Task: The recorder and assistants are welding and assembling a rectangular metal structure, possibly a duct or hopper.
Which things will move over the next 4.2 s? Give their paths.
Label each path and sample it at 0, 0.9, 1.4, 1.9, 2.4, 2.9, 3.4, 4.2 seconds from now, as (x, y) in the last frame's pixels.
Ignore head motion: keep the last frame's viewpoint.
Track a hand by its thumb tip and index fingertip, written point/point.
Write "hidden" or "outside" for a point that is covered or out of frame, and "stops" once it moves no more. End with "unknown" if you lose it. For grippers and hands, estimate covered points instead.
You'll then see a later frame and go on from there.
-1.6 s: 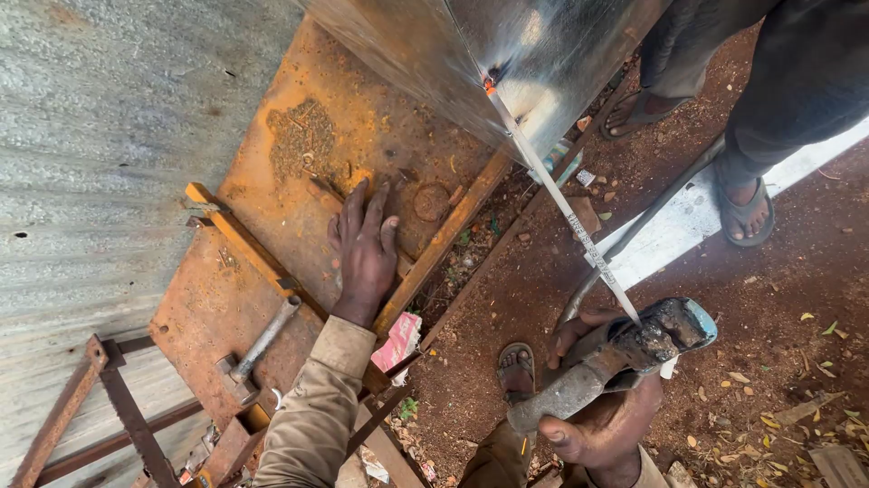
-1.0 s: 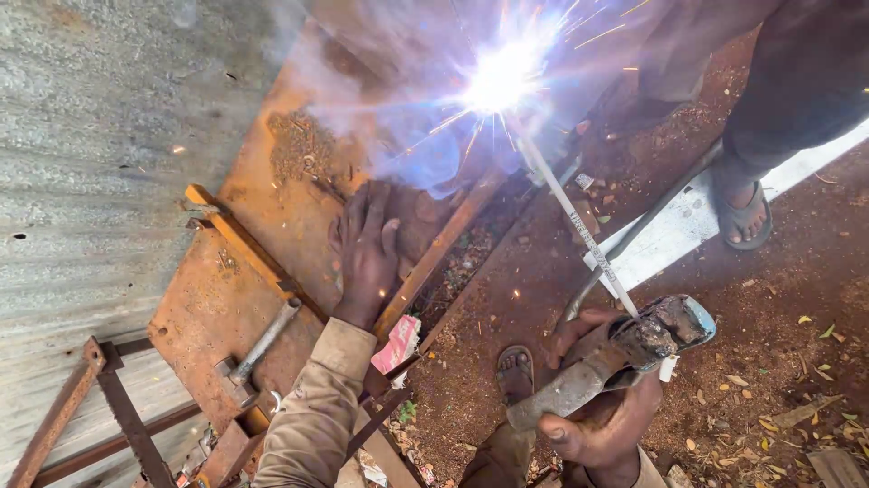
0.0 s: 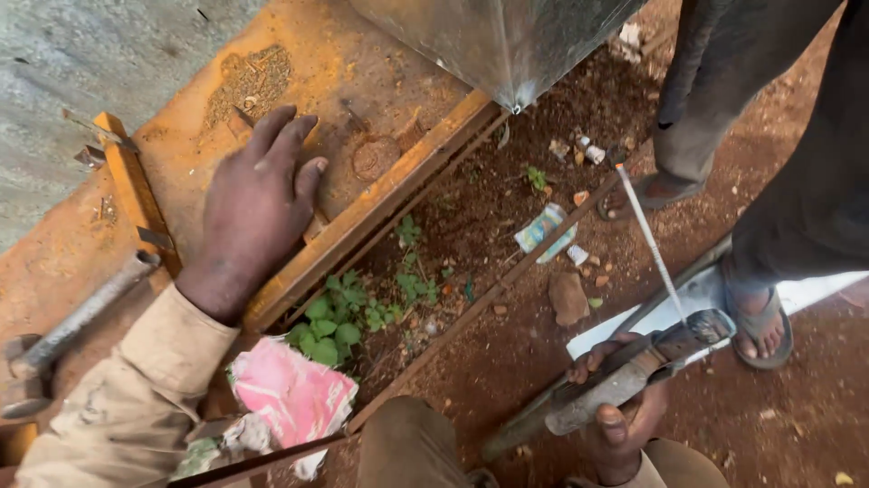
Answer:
welding electrode holder with rod: (649, 363) (637, 353) (622, 282) (614, 273) (624, 265) (620, 277) (605, 270) (613, 259)
rectangular sheet metal duct: (502, 38) (512, 43) (486, 232) stops
left hand: (318, 166)/(306, 122) outside (377, 186)/(323, 83) (388, 191)/(314, 92) (384, 188)/(301, 81) (375, 181)/(301, 82) (372, 179)/(293, 78) (389, 207)/(332, 115)
right hand: (612, 404)/(624, 336) (593, 397)/(625, 313) (563, 348)/(608, 262) (565, 347)/(596, 236) (572, 337)/(603, 238) (565, 354)/(604, 239) (550, 338)/(592, 248) (550, 333)/(597, 230)

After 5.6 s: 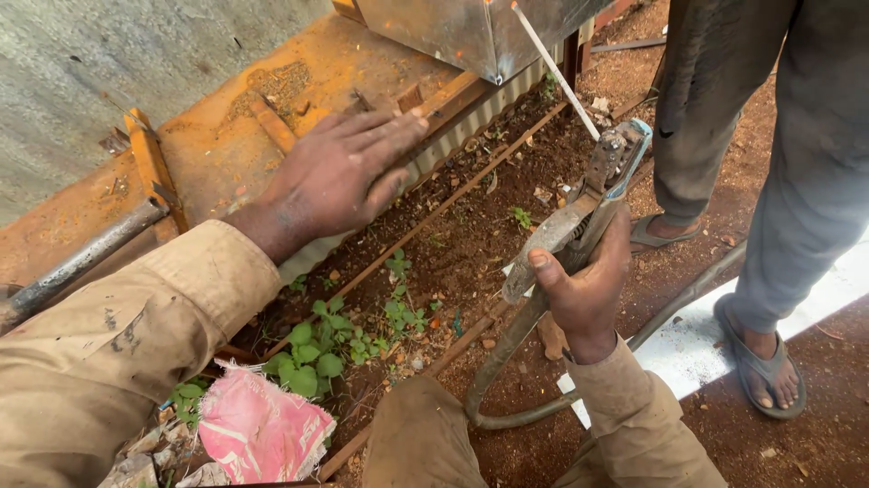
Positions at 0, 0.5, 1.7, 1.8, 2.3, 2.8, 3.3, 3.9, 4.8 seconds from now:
welding electrode holder with rod: (587, 206) (588, 216) hidden hidden hidden (643, 278) (583, 116) outside outside
rectangular sheet metal duct: (478, 30) (478, 30) (478, 30) (478, 30) (478, 30) (478, 30) outside outside outside
left hand: (406, 176)/(420, 119) (391, 186)/(404, 130) outside outside outside unknown

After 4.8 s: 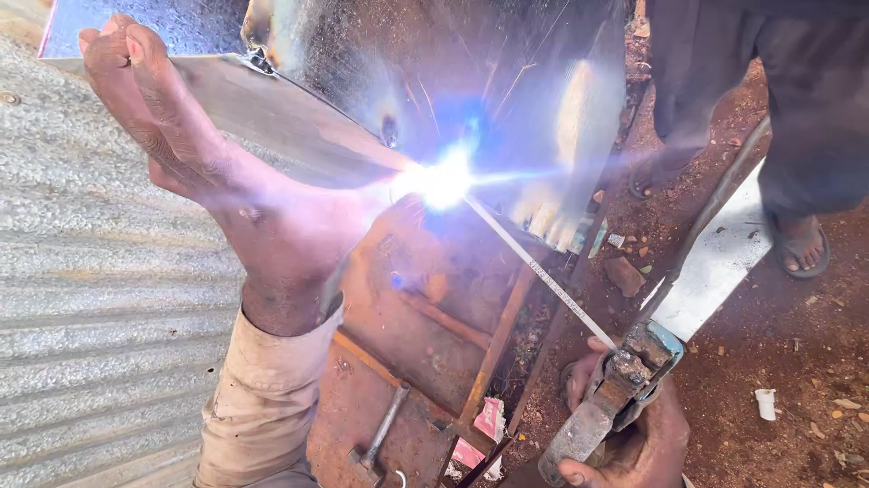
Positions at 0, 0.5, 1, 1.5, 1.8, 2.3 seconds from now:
welding electrode holder with rod: (619, 396) (645, 414) (619, 414) (632, 416) (636, 402) (625, 402)
rectangular sheet metal duct: (380, 95) (384, 108) (390, 106) (376, 121) (368, 118) (381, 113)
left hand: (393, 203)/(164, 103) (388, 213)/(194, 123) (422, 202)/(181, 89) (407, 205)/(185, 127) (383, 227)/(192, 151) (374, 216)/(196, 158)
right hand: (564, 446)/(604, 339) (586, 447)/(629, 354) (573, 461)/(608, 356) (564, 460)/(606, 358) (589, 441)/(623, 349) (586, 454)/(619, 356)

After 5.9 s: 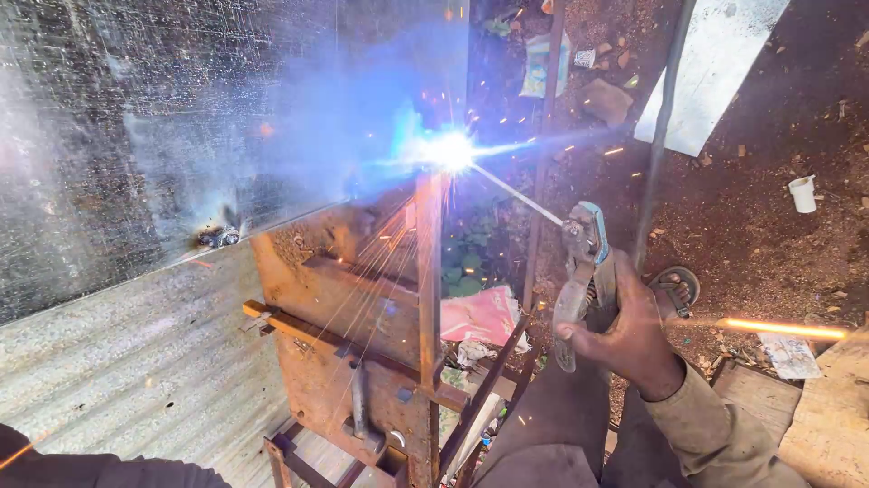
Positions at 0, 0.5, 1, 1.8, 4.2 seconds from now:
welding electrode holder with rod: (584, 278) (615, 272) (663, 159) outside hidden
right hand: (564, 327)/(583, 257) (584, 314)/(612, 240) (633, 219)/(661, 146) (762, 19)/outside unknown

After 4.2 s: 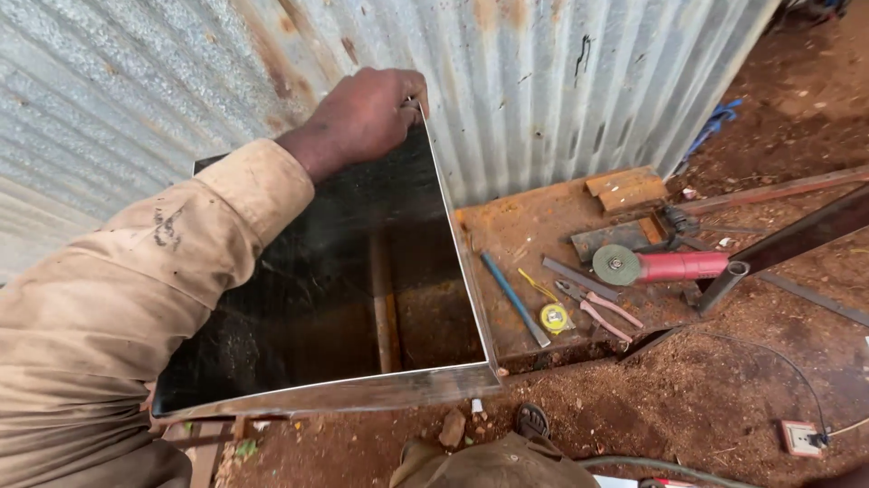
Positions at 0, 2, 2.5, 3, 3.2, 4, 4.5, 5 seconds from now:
rectangular sheet metal duct: (346, 278) (399, 246) (447, 241) (481, 269) (474, 280) (455, 286) (425, 282) (427, 284)
left hand: (413, 118)/(416, 114) (517, 356)/(487, 414) (328, 195)/(324, 230) (387, 277)/(380, 272) (340, 322)/(356, 291) (272, 405)/(279, 377) (252, 401)/(256, 379) (270, 381)/(230, 374)

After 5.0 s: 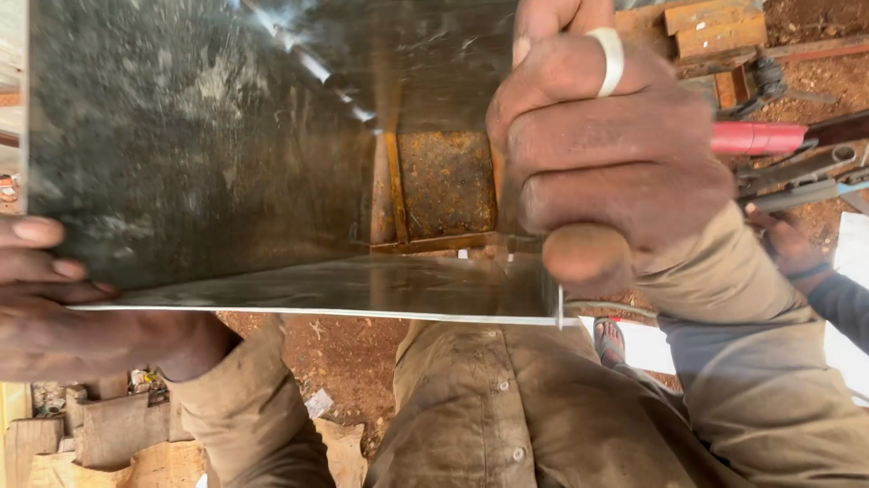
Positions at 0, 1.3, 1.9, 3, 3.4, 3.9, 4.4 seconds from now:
rectangular sheet metal duct: (306, 163) (333, 179) (393, 127) (431, 115) (420, 92) (441, 7) (458, 21)
left hand: (82, 307)/(37, 288) (105, 170)/(91, 138) (528, 365)/(508, 321) (582, 351)/(638, 315) (513, 311)/(593, 285) (401, 253)/(591, 236) (453, 282)/(568, 301)
right hand: (572, 274)/(560, 214) (578, 436)/(528, 294) (586, 297)/(571, 265) (644, 294)/(709, 154) (463, 265)/(573, 182) (458, 262)/(545, 199) (496, 269)/(516, 218)

